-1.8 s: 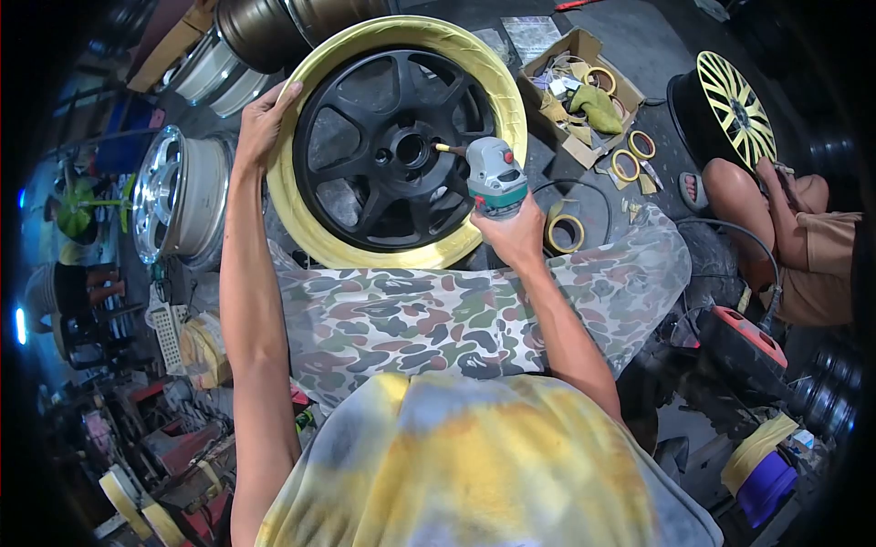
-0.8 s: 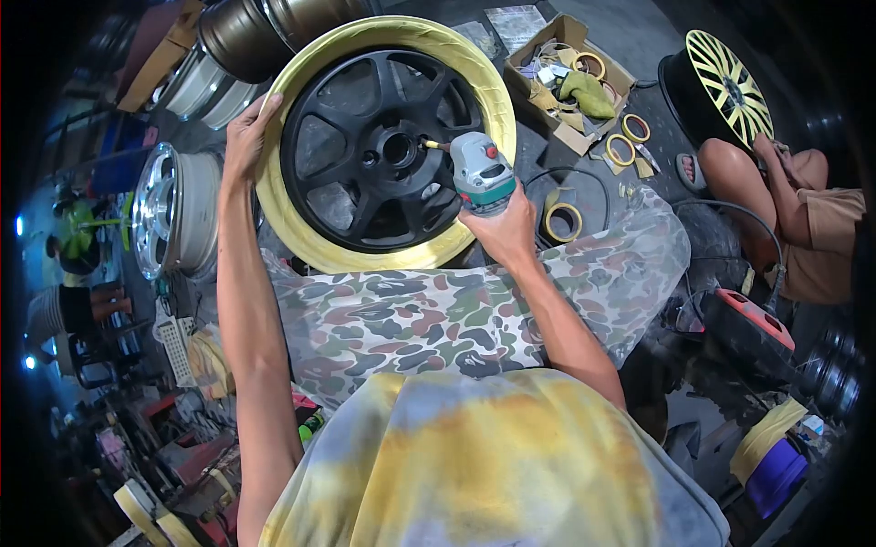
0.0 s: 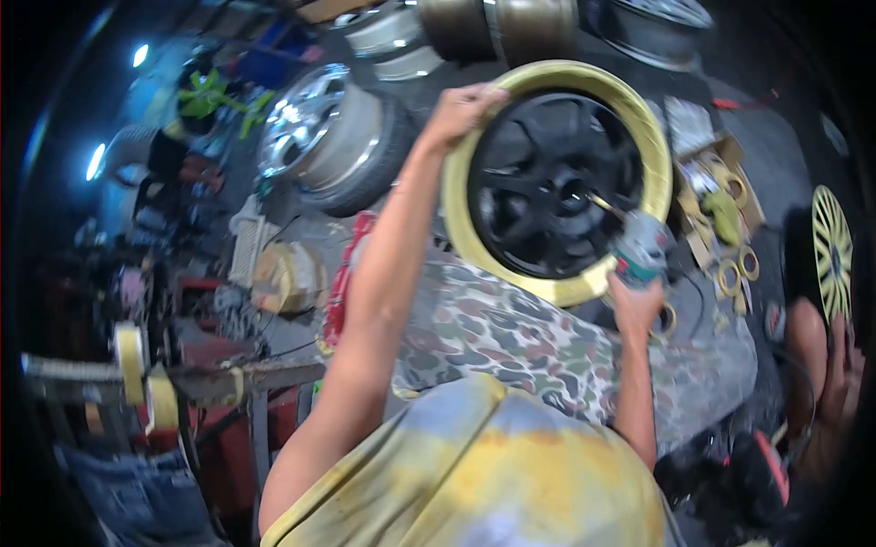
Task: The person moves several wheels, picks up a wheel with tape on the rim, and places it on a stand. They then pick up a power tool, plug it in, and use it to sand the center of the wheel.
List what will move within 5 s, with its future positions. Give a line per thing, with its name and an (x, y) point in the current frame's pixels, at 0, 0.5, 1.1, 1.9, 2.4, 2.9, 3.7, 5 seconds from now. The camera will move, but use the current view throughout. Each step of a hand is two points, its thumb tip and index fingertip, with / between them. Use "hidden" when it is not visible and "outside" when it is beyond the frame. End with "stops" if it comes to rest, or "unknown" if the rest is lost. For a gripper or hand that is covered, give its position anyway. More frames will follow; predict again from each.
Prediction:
black wheel with yellow-taped rim: (561, 185) (537, 180) (559, 184) (578, 193) (573, 189) stops
grey and green power tool: (639, 250) (664, 263) (649, 253) (634, 244) (650, 259) (632, 268) (609, 255) (618, 260)
left hand: (505, 91)/(505, 92) (472, 95)/(475, 95) (476, 96)/(477, 93) (506, 101)/(505, 94) (506, 89)/(506, 84) (502, 84)/(502, 84) (509, 87)/(508, 85) (495, 88)/(497, 88)
right hand: (613, 270)/(636, 260) (637, 275)/(654, 262) (625, 268)/(657, 258) (612, 264)/(648, 252) (624, 275)/(661, 265) (610, 289)/(643, 273) (591, 280)/(627, 264) (596, 283)/(631, 269)

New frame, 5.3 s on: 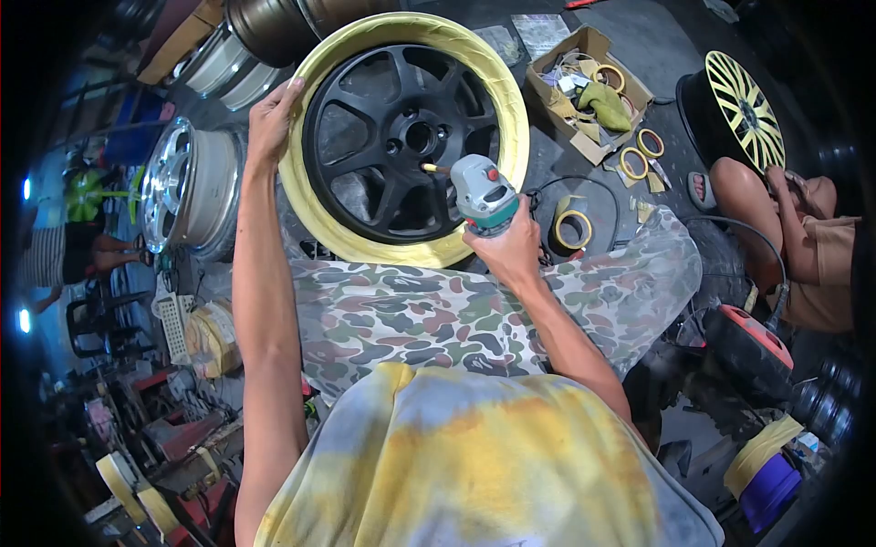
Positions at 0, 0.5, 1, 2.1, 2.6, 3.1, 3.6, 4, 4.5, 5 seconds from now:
grey and green power tool: (485, 194) (481, 198) (483, 195) (480, 189) (507, 191) (497, 181) (467, 178) (473, 179) (477, 186) (473, 187)
left hand: (299, 78)/(304, 76) (297, 77)/(303, 78) (297, 79)/(303, 80) (301, 81)/(306, 78) (300, 78)/(305, 74) (312, 77)/(314, 73) (326, 80)/(328, 72) (319, 81)/(322, 75) (312, 84)/(316, 81) (311, 86)/(314, 84)
right hand: (470, 225)/(505, 196) (472, 228)/(505, 199) (470, 224)/(505, 194) (467, 222)/(503, 189) (488, 222)/(522, 192) (479, 217)/(511, 178) (457, 215)/(493, 175) (459, 216)/(494, 178) (460, 220)/(496, 186) (459, 222)/(496, 188)

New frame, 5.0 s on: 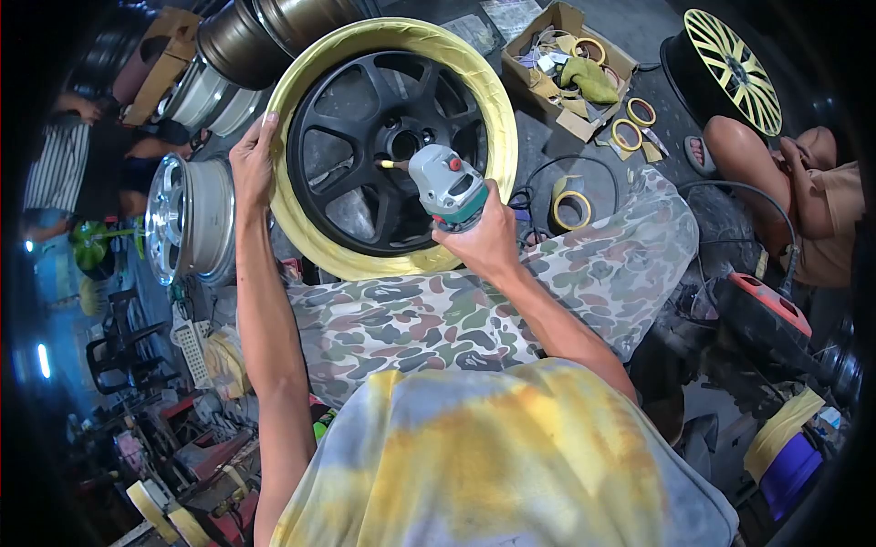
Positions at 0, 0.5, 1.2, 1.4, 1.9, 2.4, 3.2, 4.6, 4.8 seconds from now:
grey and green power tool: (448, 186) (446, 185) (452, 180) (444, 179) (492, 157) (459, 144) (472, 147) stops
right hand: (438, 224)/(471, 183) (438, 223)/(472, 180) (438, 219)/(472, 179) (435, 218)/(466, 176) (469, 194)/(499, 156) (448, 181)/(483, 144) (455, 184)/(490, 148) stops

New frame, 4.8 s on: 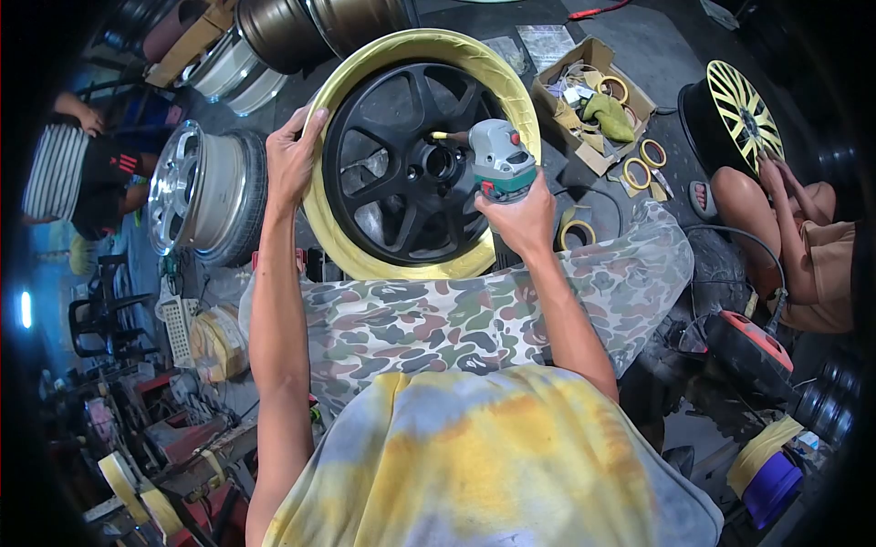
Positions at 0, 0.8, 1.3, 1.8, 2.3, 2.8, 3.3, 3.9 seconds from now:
left hand: (324, 108)/(326, 98) (324, 109)/(324, 99) (323, 108)/(325, 98) (311, 106)/(315, 101) (301, 111)/(305, 107) (320, 110)/(321, 101) stops

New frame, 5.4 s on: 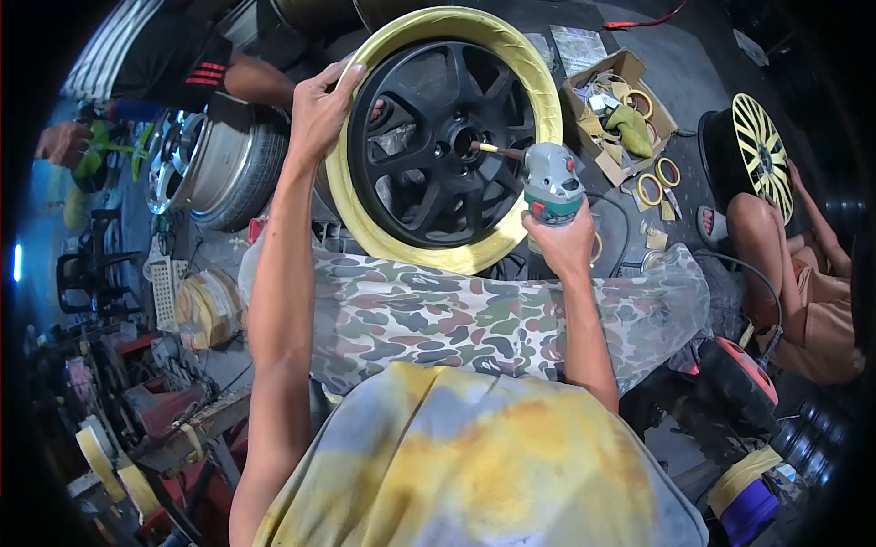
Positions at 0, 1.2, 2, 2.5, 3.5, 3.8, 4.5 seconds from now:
right hand: (526, 211)/(560, 188) (530, 212)/(564, 187) (530, 215)/(560, 193) (527, 218)/(554, 200) (530, 221)/(545, 210) stops

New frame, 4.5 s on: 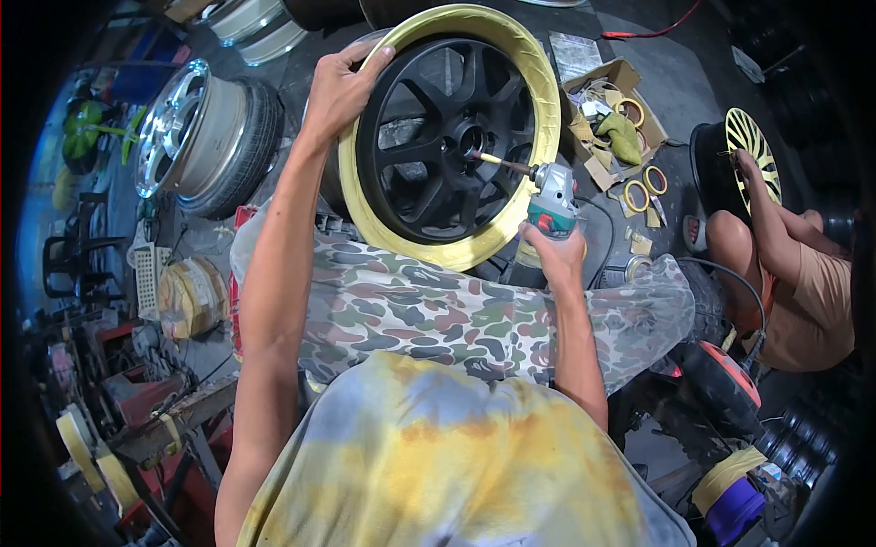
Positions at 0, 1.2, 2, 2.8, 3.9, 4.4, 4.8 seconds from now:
black wheel with yellow-taped rim: (452, 138) (443, 142) (455, 135) (504, 127) (459, 128) stops
grey and green power tool: (552, 202) (560, 195) (575, 202) (647, 205) (565, 189) (559, 201) (557, 204)
left hand: (392, 47)/(392, 39) (407, 46)/(406, 36) (439, 25)/(434, 17) (449, 212)/(444, 204) (438, 22)/(440, 8) (448, 24)/(455, 11) (444, 22)/(450, 10)
right hand: (524, 223)/(544, 209) (531, 221)/(562, 199) (548, 220)/(568, 207) (619, 204)/(628, 198) (535, 213)/(569, 190) (528, 222)/(559, 202) (525, 222)/(555, 205)

